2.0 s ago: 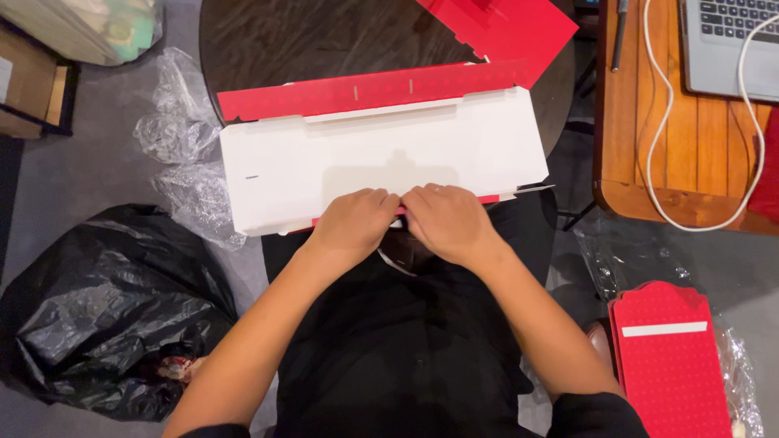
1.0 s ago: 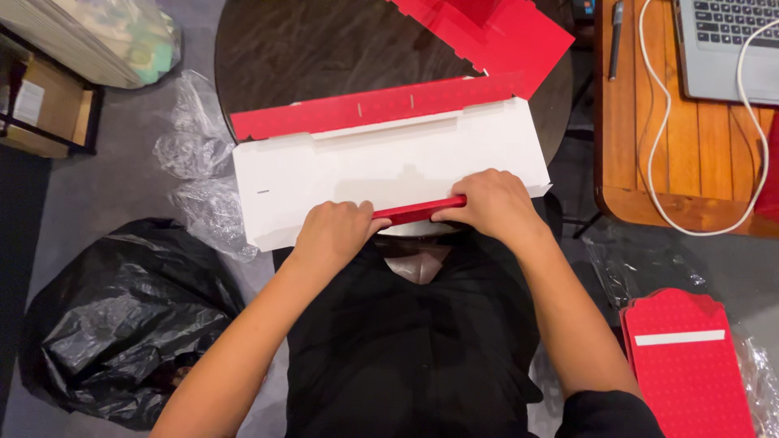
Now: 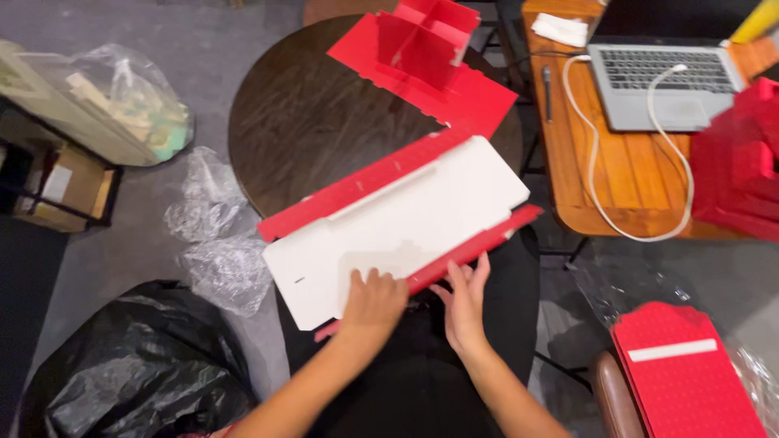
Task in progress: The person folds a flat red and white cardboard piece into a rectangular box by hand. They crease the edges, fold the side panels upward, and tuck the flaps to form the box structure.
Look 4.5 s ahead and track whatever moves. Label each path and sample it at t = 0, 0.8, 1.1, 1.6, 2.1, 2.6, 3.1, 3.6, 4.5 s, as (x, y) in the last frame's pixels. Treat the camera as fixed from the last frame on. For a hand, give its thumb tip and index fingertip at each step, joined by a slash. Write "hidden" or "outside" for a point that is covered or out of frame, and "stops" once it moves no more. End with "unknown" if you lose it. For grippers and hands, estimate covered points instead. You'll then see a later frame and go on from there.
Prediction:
red and white cardboard box blank: (397, 231) (434, 173) (423, 201) (423, 209) (408, 211) (404, 243) stops
left hand: (394, 298)/(391, 294) (362, 177)/(348, 136) (351, 193)/(329, 148) (354, 201)/(343, 162) (354, 172)/(372, 142) (383, 183)/(393, 178) (392, 160)/(393, 153) (400, 172)/(406, 148) (393, 179)/(409, 158)
right hand: (452, 268)/(478, 245) (490, 205)/(515, 174) (486, 223)/(533, 175) (484, 223)/(536, 176) (465, 192)/(459, 159) (422, 185)/(423, 179) (424, 171)/(425, 165) (423, 175)/(420, 156) (419, 174)/(422, 168)

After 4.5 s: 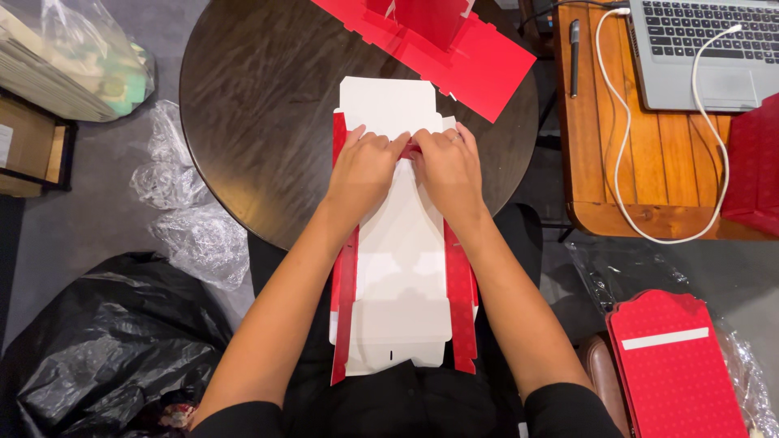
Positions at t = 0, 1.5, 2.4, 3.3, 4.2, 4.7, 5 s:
left hand: (384, 158)/(404, 133) (380, 157)/(395, 139) (381, 158)/(398, 144) (379, 159)/(397, 147) (391, 167)/(406, 147) (392, 176)/(392, 165) (371, 172)/(374, 130)
right hand: (415, 153)/(418, 146) (408, 155)/(412, 150) (406, 158)/(410, 150) (406, 159)/(409, 154) (412, 162)/(416, 157) (410, 166)/(415, 159) (418, 160)/(422, 129)

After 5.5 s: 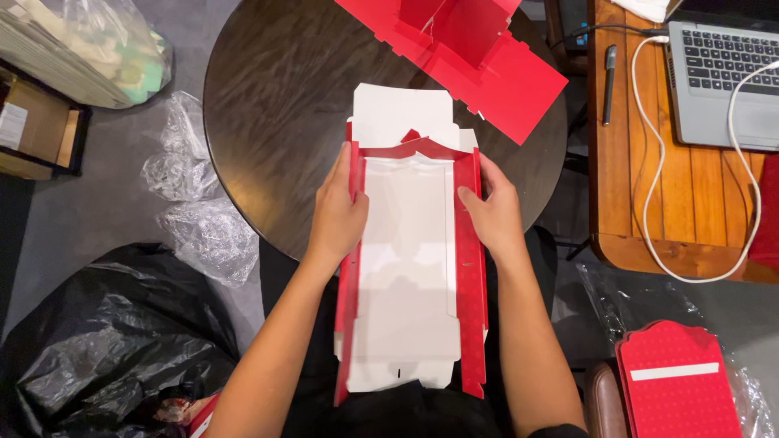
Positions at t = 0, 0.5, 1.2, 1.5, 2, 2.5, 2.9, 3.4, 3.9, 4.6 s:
red and white cardboard box blank: (408, 243) (424, 219) (455, 265) (470, 263) (469, 253) (475, 248) (468, 242) (448, 241) (459, 242) (445, 241)
left hand: (356, 190)/(346, 137) (360, 187)/(348, 124) (378, 268)/(351, 239) (396, 268)/(388, 252) (394, 258)/(395, 232) (387, 258)/(389, 207) (385, 252)/(390, 205) (368, 247)/(366, 203) (374, 233)/(369, 190) (363, 234)/(366, 190)
right hand: (460, 186)/(473, 145) (496, 189)/(536, 140) (515, 277)/(575, 264) (530, 266)/(595, 260) (531, 261)/(593, 246) (527, 264)/(586, 225) (523, 262)/(573, 230) (501, 263)/(547, 228) (525, 253)/(568, 226) (513, 255)/(546, 230)

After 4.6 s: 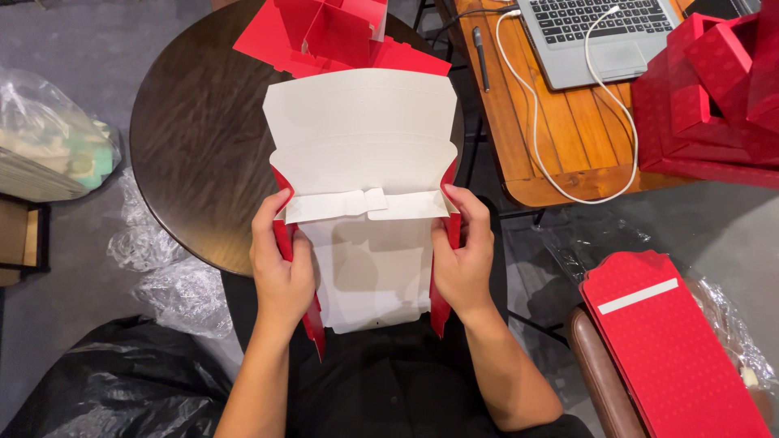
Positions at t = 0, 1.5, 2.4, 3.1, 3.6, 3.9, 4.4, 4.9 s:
red and white cardboard box blank: (369, 221) (376, 216) (369, 214) (361, 236) (356, 247) (383, 230) (390, 230) (353, 230)
left hand: (296, 235)/(282, 193) (323, 217)/(310, 180) (305, 205)/(283, 143) (300, 192)/(275, 177) (293, 198)/(277, 189) (344, 214)/(332, 178) (360, 185)/(345, 168) (402, 248)/(397, 221)
right hand: (436, 220)/(451, 188) (454, 200)/(467, 180) (433, 189)/(460, 120) (401, 196)/(420, 167) (400, 203)/(420, 182) (431, 172)/(450, 154) (443, 157)/(457, 144) (403, 184)/(421, 163)

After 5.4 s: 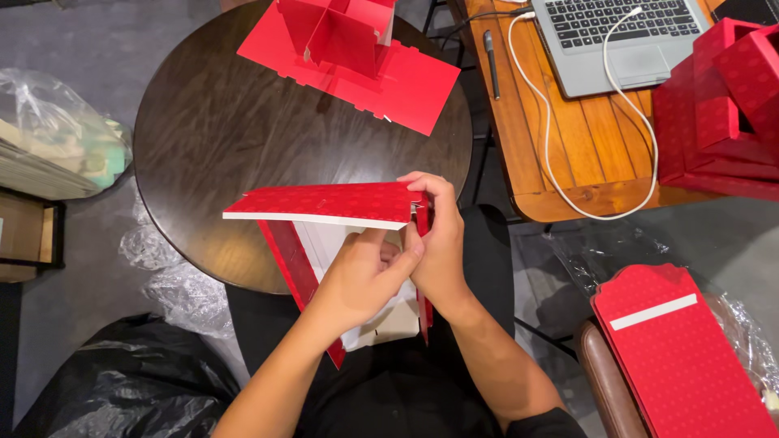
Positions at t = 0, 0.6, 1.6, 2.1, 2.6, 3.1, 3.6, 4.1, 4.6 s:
red and white cardboard box blank: (347, 249) (349, 254) (359, 250) (361, 234) (365, 256) (350, 234) (350, 252) stops
left hand: (420, 247)/(411, 218) (413, 248)/(417, 197) (351, 251)/(344, 229) (291, 157)/(292, 137) (299, 159)/(300, 160) (292, 125)/(281, 112) (294, 150)/(285, 136) (292, 154)/(288, 147) (281, 173)/(285, 145)
right hand: (407, 215)/(412, 185) (413, 221)/(407, 180) (418, 211)/(412, 176) (404, 170)/(404, 130) (389, 171)/(388, 149) (357, 119)/(367, 118) (359, 142)/(359, 125) (380, 155)/(365, 133) (382, 156)/(368, 138)

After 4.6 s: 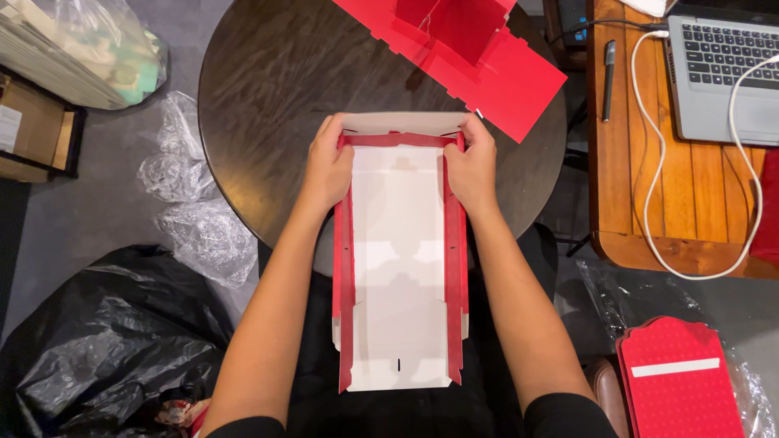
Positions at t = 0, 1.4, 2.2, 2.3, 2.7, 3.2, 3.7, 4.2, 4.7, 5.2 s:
red and white cardboard box blank: (399, 248) (404, 255) (410, 262) (410, 266) stops
left hand: (348, 143)/(360, 115) (388, 162)/(381, 130) (386, 162)/(388, 140) (383, 165)/(384, 147) (375, 157)/(378, 153) (391, 157)/(380, 144) (389, 165)/(384, 145) (398, 163)/(383, 146) (397, 169)/(386, 150) (366, 164)/(374, 150)
right hand: (453, 149)/(444, 127) (420, 156)/(422, 128) (415, 164)/(412, 134) (412, 165)/(411, 138) (414, 166)/(415, 152) (404, 157)/(413, 148) (398, 162)/(411, 148) (413, 162)/(415, 140) (405, 167)/(414, 149) (423, 155)/(418, 150)

